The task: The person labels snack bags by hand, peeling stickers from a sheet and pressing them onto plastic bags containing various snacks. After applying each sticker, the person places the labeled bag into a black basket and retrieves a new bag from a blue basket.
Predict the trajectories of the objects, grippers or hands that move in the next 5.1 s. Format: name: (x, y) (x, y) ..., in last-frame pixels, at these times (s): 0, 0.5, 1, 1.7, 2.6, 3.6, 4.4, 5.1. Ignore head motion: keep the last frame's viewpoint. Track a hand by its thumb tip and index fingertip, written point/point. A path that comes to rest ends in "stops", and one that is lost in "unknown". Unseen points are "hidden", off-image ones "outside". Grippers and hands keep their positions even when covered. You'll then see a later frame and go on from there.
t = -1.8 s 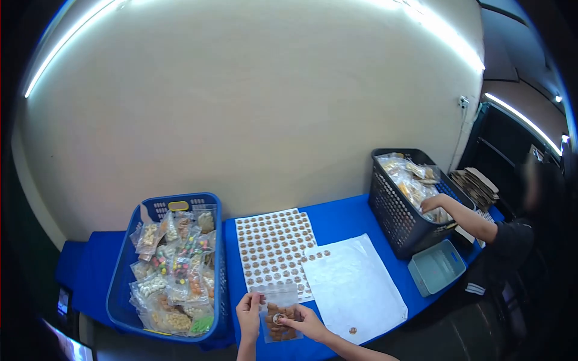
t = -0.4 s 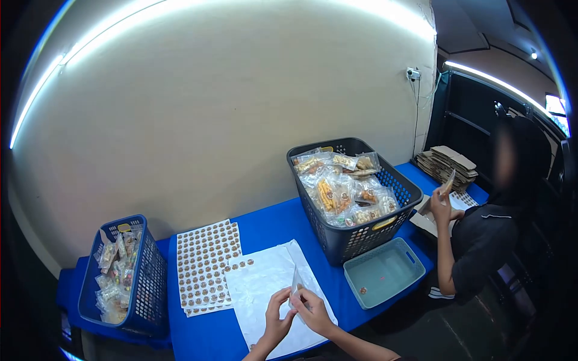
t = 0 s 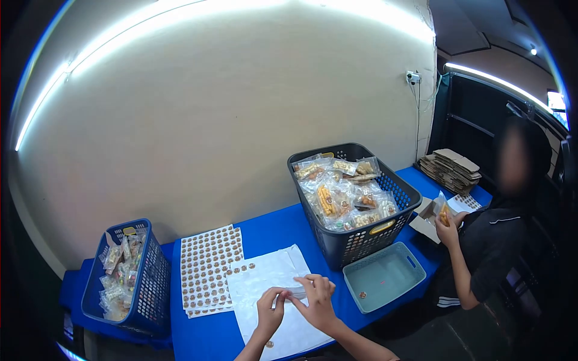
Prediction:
clear bag of brown snacks: (292, 292) (260, 300) (244, 304) (291, 306) (354, 217) hidden hidden hidden
clear bag of dark, yellow and red candies: hidden hidden hidden (208, 219) hidden hidden (115, 257) (168, 315)
left hand: (286, 292)/(287, 293) (244, 281)/(248, 285) (216, 280)/(223, 285) (285, 310)/(287, 302) (228, 320)/(234, 316) (118, 265)/(121, 266) (88, 263)/(91, 261) (133, 309)/(156, 306)
right hand: (293, 295)/(298, 286) (270, 313)/(277, 312) (305, 310)/(297, 323) (296, 315)/(290, 319) (332, 247)/(323, 250) (238, 312)/(239, 311) (191, 317)/(191, 317) (184, 319)/(184, 317)

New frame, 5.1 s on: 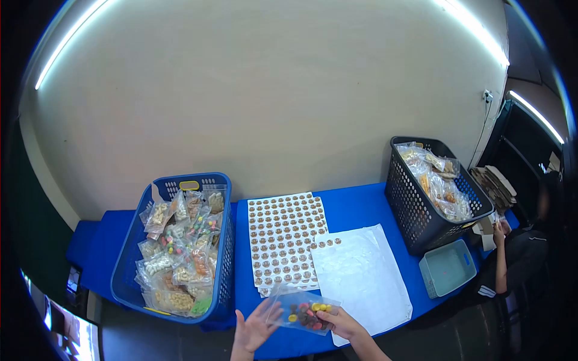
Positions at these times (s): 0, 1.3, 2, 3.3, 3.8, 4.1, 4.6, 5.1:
clear bag of dark, yellow and red candies: (303, 311) (278, 288) (284, 299) (279, 294) (288, 305) (285, 304) (283, 308) (295, 315)
round brown sticker: (338, 241) (339, 240) (339, 241) (327, 291) (290, 312) (288, 310) (286, 312) (294, 319)
left hand: (237, 310)/(268, 299) (280, 288)/(286, 291) (287, 298)/(290, 300) (280, 302)/(279, 292) (277, 311)/(284, 304) (280, 312)/(284, 302) (283, 316)/(282, 305) (293, 324)/(294, 314)
right hand: (319, 312)/(310, 309) (339, 246)/(340, 239) (341, 249)/(342, 239) (331, 291)/(330, 288) (297, 312)/(304, 308) (294, 312)/(302, 308) (291, 315)/(297, 312) (300, 314)/(302, 313)

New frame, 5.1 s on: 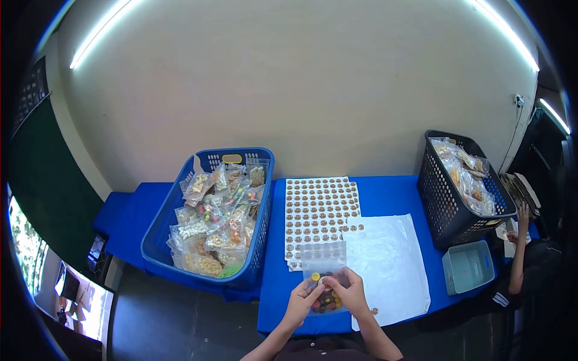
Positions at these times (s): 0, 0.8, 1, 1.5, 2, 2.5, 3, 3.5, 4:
clear bag of dark, yellow and red candies: (325, 279) (333, 278) (348, 275) (395, 258) (427, 252) (440, 258) (451, 256) (441, 256) (439, 259)
round brown sticker: (323, 282) (335, 282) (348, 280) (396, 262) (428, 255) (439, 262) (450, 260) (441, 260) hidden
left hand: (322, 287)/(324, 278) (328, 284)/(329, 277) (345, 282)/(344, 274) (393, 266)/(390, 258) (431, 261)/(425, 255) (442, 265)/(433, 264) (449, 260)/(444, 261) (440, 254)/(435, 261) (432, 244)/(433, 247)
right hand: (330, 278)/(332, 278) (340, 281)/(339, 280) (353, 276)/(352, 277) (402, 256)/(398, 256) (433, 250)/(428, 252) (444, 256)/(439, 258) (455, 258)/(451, 258) (445, 265)/(442, 261) (443, 269)/(438, 258)

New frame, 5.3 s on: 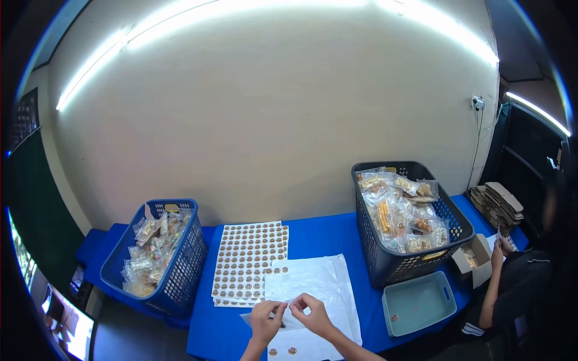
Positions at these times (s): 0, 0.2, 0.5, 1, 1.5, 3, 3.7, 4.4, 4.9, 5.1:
clear bag of dark, yellow and red candies: (274, 316) (272, 315) (270, 312) (280, 315) (303, 316) (285, 329) (288, 305) (377, 222) hidden hidden
round brown sticker: hidden hidden hidden hidden hidden (290, 330) (291, 307) hidden hidden hidden
left hand: (285, 306)/(281, 308) (276, 304)/(275, 309) (253, 296)/(254, 302) (274, 293)/(277, 299) (299, 305)/(307, 303) (272, 297)/(281, 300) (295, 322)/(296, 313) (259, 322)/(261, 317) (194, 297)/(198, 291) (141, 263)/(143, 258)
right hand: (291, 308)/(295, 307) (287, 314)/(291, 311) (283, 323)/(286, 321) (319, 326)/(326, 306) (314, 315)/(317, 313) (309, 331)/(300, 332) (314, 317)/(311, 321) (381, 246)/(373, 250) (310, 311)/(308, 317) (275, 308)/(272, 304)

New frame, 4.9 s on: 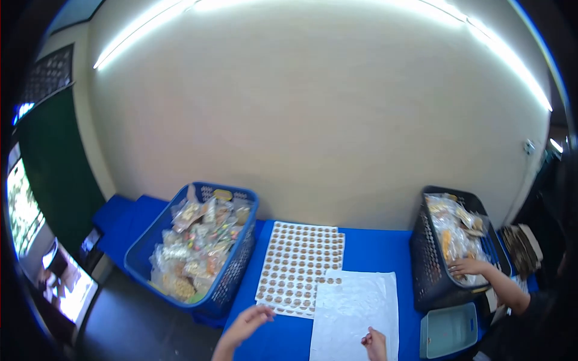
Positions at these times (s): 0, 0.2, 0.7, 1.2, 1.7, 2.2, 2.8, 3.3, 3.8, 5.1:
clear bag of pink, green and yellow candies: hidden (181, 237) (189, 237) (188, 237) (195, 225) (284, 312) (372, 302) (310, 323) (293, 332) (378, 309)
round brown sticker: (338, 281) (338, 281) (338, 281) (338, 281) (338, 281) (338, 281) (338, 281) (338, 281) (331, 281) (378, 314)
left hand: (267, 318)/(271, 311) (198, 272)/(201, 265) (209, 254)/(205, 247) (203, 260)/(201, 252) (175, 227)/(174, 211) (257, 312)/(262, 296) (326, 318)/(327, 316) (307, 322)/(307, 318) (292, 335)/(290, 330) (373, 309)/(374, 304)
right hand: (369, 330)/(366, 336) (347, 329)/(343, 324) (332, 334)/(328, 331) (305, 334)/(305, 332) (283, 325)/(286, 322) (301, 322)/(301, 318) (379, 311)/(372, 312) (336, 339)/(329, 330) (330, 285)/(334, 279) (389, 316)/(391, 308)

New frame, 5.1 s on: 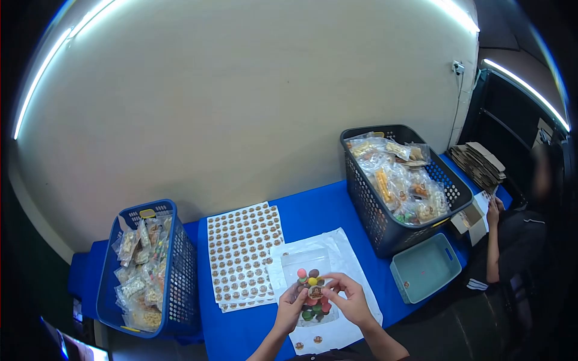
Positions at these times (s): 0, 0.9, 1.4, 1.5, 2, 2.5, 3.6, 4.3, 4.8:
clear bag of pink, green and yellow candies: (310, 288) (304, 289) (321, 291) (323, 290) (329, 293) (329, 297) (280, 301) (257, 317) (257, 324)
round brown sticker: (314, 292) (330, 292) (326, 297) (328, 296) (331, 297) (331, 302) (284, 302) (261, 321) (260, 326)
left hand: (306, 288)/(309, 280) (295, 290)/(302, 283) (311, 293)/(318, 286) (314, 292)/(320, 284) (327, 297)/(325, 286) (333, 303)/(327, 289) (277, 307)/(278, 296) (253, 314)/(259, 316) (254, 330)/(258, 319)
right hand: (325, 293)/(324, 284) (339, 289)/(345, 271) (335, 294)/(343, 275) (338, 293)/(345, 274) (342, 296)/(352, 276) (343, 301)/(349, 275) (285, 296)/(284, 297) (262, 322)/(263, 314) (263, 329)/(266, 319)

